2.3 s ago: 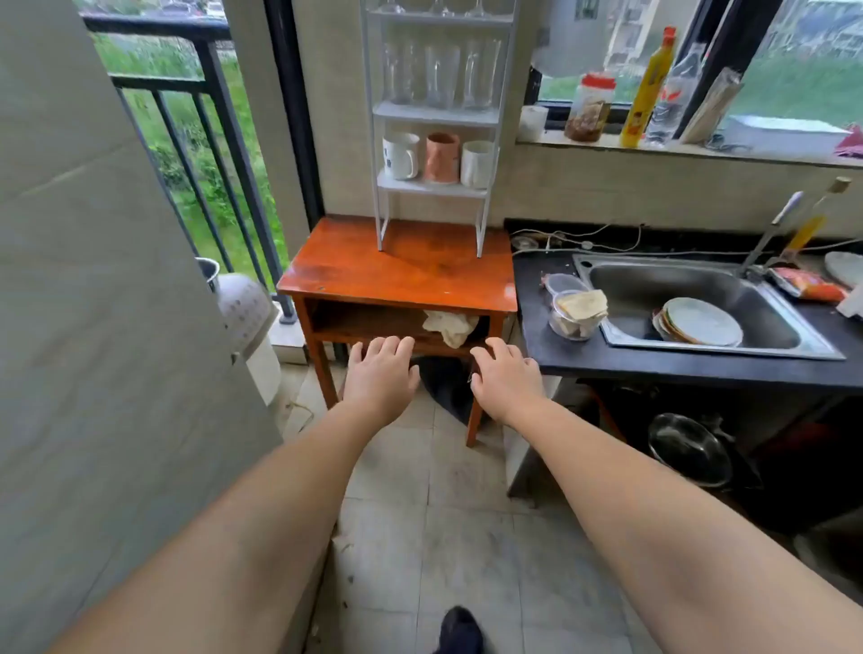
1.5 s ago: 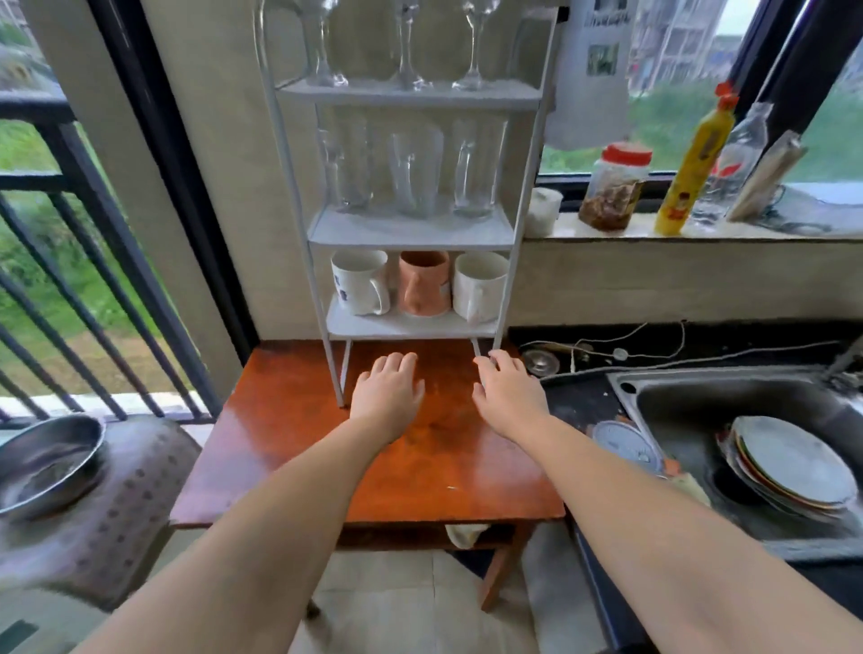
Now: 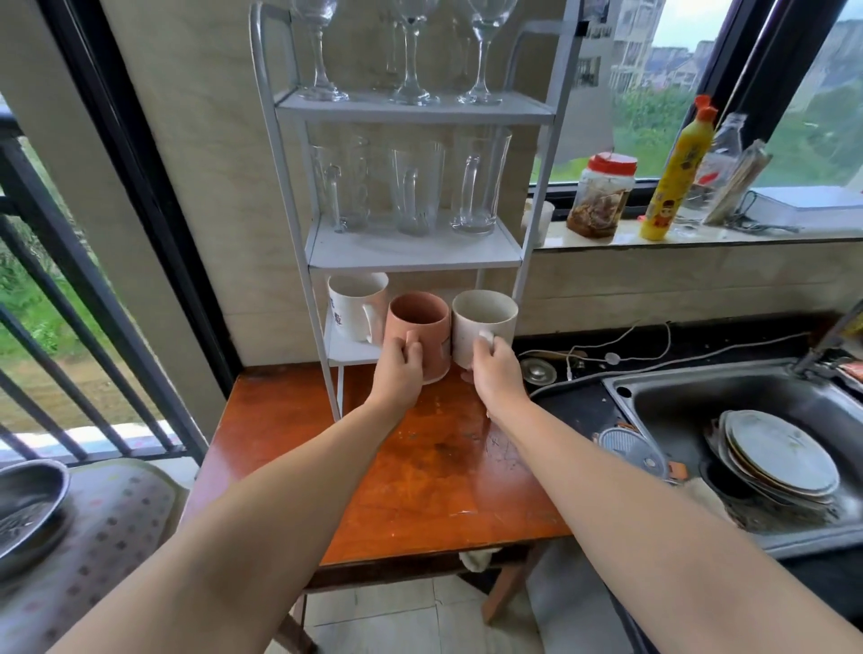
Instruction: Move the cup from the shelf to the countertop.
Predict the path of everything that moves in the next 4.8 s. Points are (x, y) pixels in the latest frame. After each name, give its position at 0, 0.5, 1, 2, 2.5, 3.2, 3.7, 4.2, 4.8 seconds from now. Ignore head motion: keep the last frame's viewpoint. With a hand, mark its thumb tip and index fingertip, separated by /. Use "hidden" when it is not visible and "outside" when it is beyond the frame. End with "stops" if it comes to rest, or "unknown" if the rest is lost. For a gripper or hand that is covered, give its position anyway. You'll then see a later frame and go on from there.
pink ceramic mug: (418, 334) (534, 430) outside hidden hidden hidden hidden hidden hidden
white mug with orange print: (483, 326) (621, 419) outside hidden hidden hidden hidden hidden hidden
left hand: (414, 334)/(418, 343) (532, 434)/(522, 436) outside unknown
right hand: (483, 335)/(471, 348) (638, 436)/(620, 462) outside unknown

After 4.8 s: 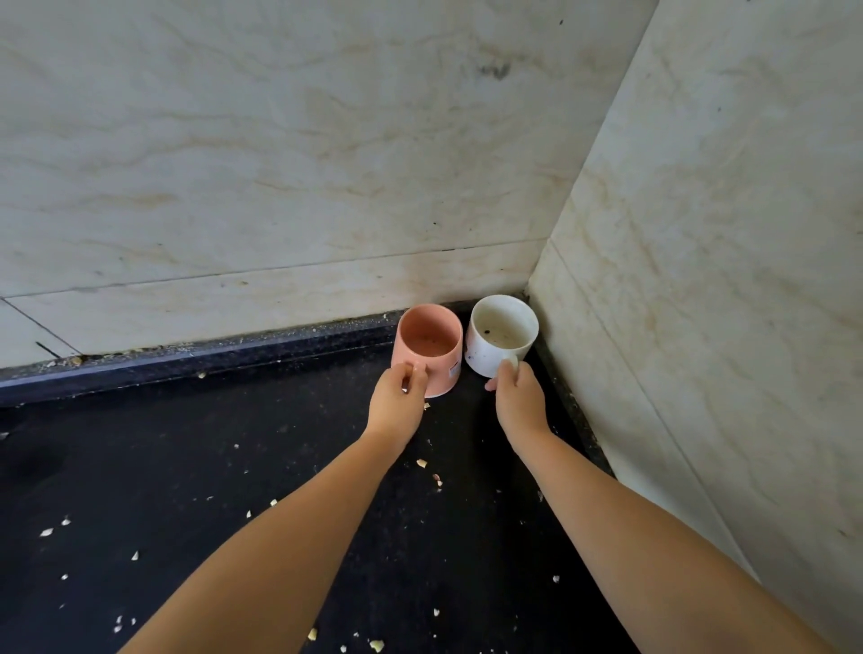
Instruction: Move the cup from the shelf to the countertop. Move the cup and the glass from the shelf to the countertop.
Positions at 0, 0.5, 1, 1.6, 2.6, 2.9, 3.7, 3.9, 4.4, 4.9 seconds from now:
left hand: (420, 365)/(422, 390) (379, 348)/(369, 334) outside unknown
right hand: (509, 360)/(497, 373) (482, 325)/(492, 307) (52, 572)/(50, 491) unknown

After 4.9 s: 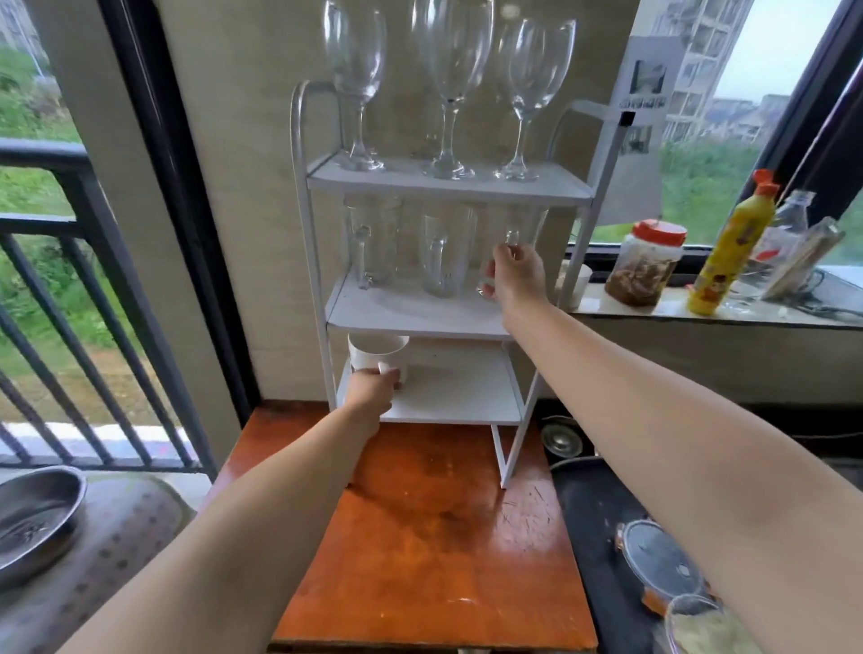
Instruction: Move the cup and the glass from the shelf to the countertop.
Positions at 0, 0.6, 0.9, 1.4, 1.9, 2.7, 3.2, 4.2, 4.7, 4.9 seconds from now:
white mug with dark print: (378, 357) (391, 377) (393, 426) (531, 575) outside hidden hidden hidden hidden hidden
tall smooth glass mug: (514, 245) (515, 283) (549, 352) (762, 644) outside hidden hidden hidden hidden hidden
left hand: (392, 374)/(397, 380) (390, 386)/(394, 385) (396, 447)/(397, 437) (532, 595)/(538, 599) outside unknown
right hand: (501, 252)/(492, 258) (521, 265)/(508, 290) (567, 329)/(562, 367) (796, 625)/outside outside unknown

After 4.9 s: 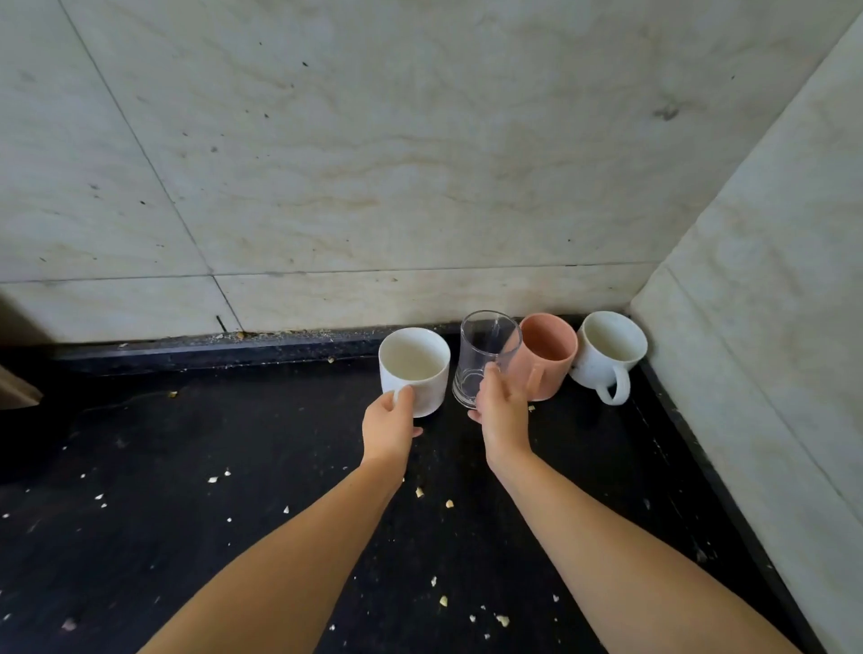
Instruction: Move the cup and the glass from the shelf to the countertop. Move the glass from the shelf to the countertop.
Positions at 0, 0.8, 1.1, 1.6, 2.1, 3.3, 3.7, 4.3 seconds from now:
left hand: (404, 392)/(420, 401) (397, 381)/(395, 390) (387, 376)/(376, 370) outside unknown
right hand: (490, 365)/(479, 374) (507, 364)/(535, 357) (489, 350)/(492, 354) outside/(92, 642) unknown

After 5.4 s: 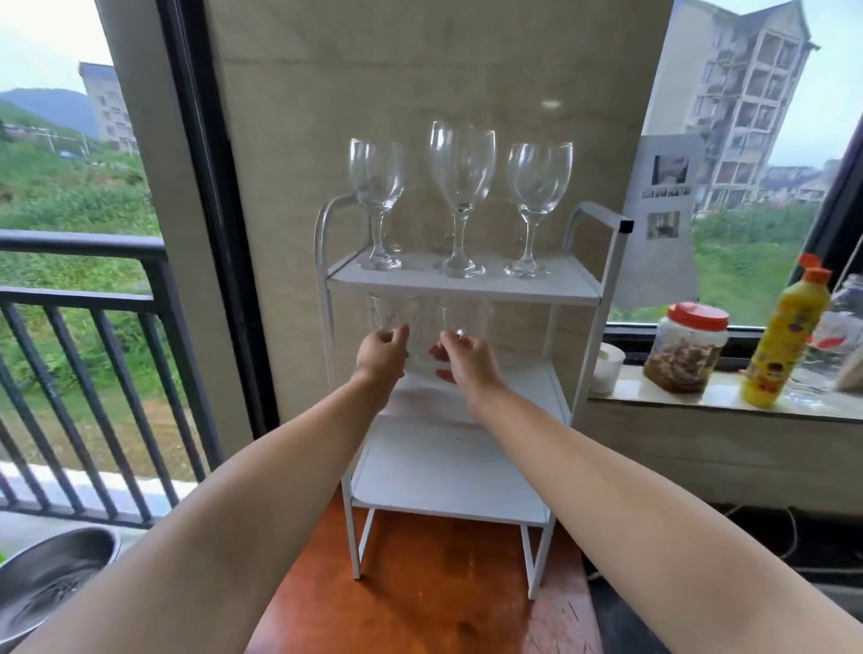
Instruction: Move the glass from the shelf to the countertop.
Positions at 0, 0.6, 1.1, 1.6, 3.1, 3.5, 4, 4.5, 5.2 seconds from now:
ribbed glass mug: (465, 330) (478, 351) (540, 473) outside hidden hidden hidden hidden hidden
patterned glass mug: (392, 325) (400, 346) (371, 459) outside hidden hidden hidden hidden hidden
left hand: (403, 326)/(407, 350) (394, 335)/(404, 365) (375, 444)/(381, 491) outside unknown
right hand: (443, 335)/(435, 345) (488, 336)/(488, 366) (564, 455)/(572, 515) outside unknown

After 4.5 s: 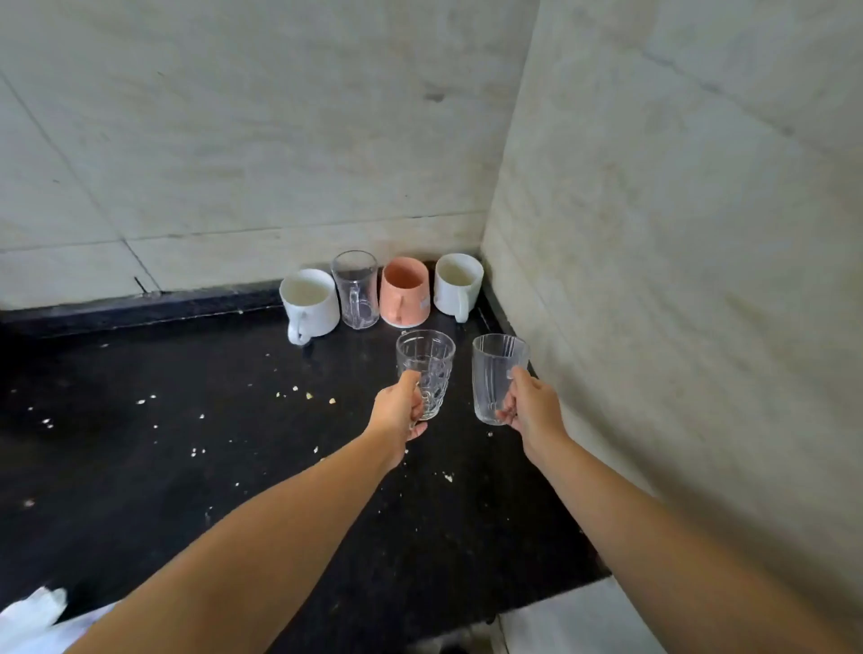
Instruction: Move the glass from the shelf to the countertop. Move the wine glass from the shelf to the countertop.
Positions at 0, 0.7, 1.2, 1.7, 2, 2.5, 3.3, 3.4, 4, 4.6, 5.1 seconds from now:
ribbed glass mug: (499, 378) (481, 322) (484, 323) (491, 317) (491, 317) hidden hidden hidden hidden hidden hidden
patterned glass mug: (425, 372) (433, 336) (435, 334) (431, 329) (431, 329) (431, 329) hidden hidden hidden hidden hidden
left hand: (419, 379)/(412, 401) (432, 336)/(427, 349) (433, 341)/(443, 350) (383, 332)/(382, 332) (249, 418)/(248, 414) outside unknown
right hand: (510, 376)/(507, 398) (490, 331)/(486, 345) (494, 342)/(481, 350) (446, 304)/(445, 281) (304, 372)/(290, 356) outside unknown

